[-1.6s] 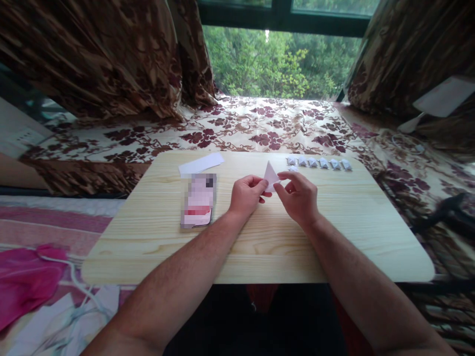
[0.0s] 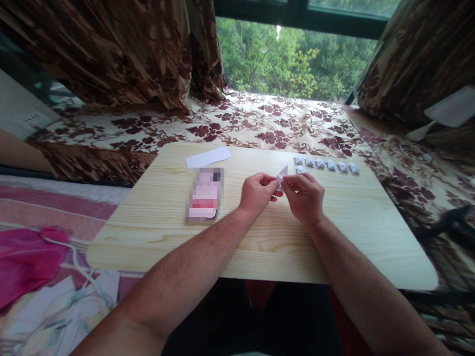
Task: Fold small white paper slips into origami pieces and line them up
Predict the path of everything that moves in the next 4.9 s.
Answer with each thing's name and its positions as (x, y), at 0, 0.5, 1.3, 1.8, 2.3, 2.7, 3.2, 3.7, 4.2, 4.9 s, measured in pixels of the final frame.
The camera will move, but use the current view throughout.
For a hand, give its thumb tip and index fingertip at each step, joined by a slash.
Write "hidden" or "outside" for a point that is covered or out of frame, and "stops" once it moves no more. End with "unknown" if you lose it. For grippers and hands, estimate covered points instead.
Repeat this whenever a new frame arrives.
right hand: (285, 183)/(283, 180) (285, 183)/(281, 184) (283, 185)/(279, 186) (284, 184)/(280, 185) (281, 187)/(277, 187) (275, 192)/(271, 191) (283, 184)/(282, 182) stops

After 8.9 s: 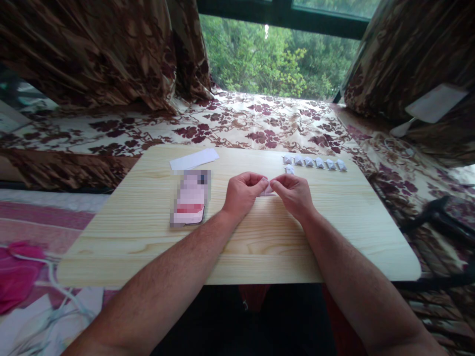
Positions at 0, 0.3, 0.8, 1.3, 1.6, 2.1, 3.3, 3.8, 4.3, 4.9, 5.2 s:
left hand: (271, 180)/(267, 181) (271, 180)/(267, 181) (267, 179)/(264, 182) (266, 180)/(264, 184) (269, 184)/(264, 190) (270, 186)/(263, 194) (271, 186)/(261, 189) (273, 187)/(265, 194) (274, 186)/(266, 196) (274, 191)/(268, 198) (273, 191)/(267, 197)

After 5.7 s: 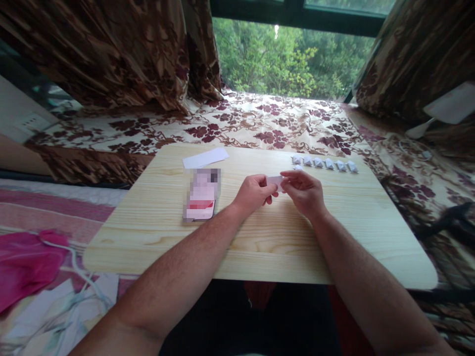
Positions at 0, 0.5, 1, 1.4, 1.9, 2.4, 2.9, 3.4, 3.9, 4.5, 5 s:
folded white paper slip: (275, 183) (274, 184) (274, 184) (274, 183) (274, 183) (271, 180) (272, 187) (275, 192) (275, 190) (278, 191) (281, 194)
left hand: (278, 188)/(276, 191) (277, 189)/(275, 192) (276, 191)/(276, 193) (275, 189)/(273, 192) (279, 187)/(275, 191) (278, 184)/(272, 185) (278, 185)/(276, 185) (280, 186)/(277, 184) (279, 183)/(274, 180) (280, 185)/(278, 182) (281, 190)/(277, 190)
right hand: (282, 184)/(282, 175) (281, 188)/(282, 184) (280, 191)/(283, 189) (278, 193)/(281, 192) (278, 192)/(281, 193) (280, 185)/(285, 181) (279, 186)/(281, 188) (278, 185)/(281, 188) (279, 187)/(280, 190) (282, 185)/(283, 189) (283, 187)/(285, 190)

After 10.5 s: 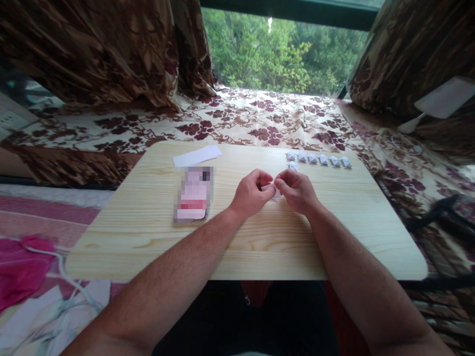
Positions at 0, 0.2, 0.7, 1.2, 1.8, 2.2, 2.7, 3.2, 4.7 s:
folded white paper slip: (273, 192) (272, 188) (272, 187) (273, 188) (272, 187) (274, 187) (273, 186) (272, 186) (261, 178)
left hand: (276, 188)/(271, 184) (275, 186)/(271, 188) (275, 182)/(270, 185) (275, 180)/(269, 183) (272, 180)/(269, 184) (275, 182)/(270, 186) (274, 186)/(271, 188) (274, 185)/(269, 189) (272, 181)/(263, 172)

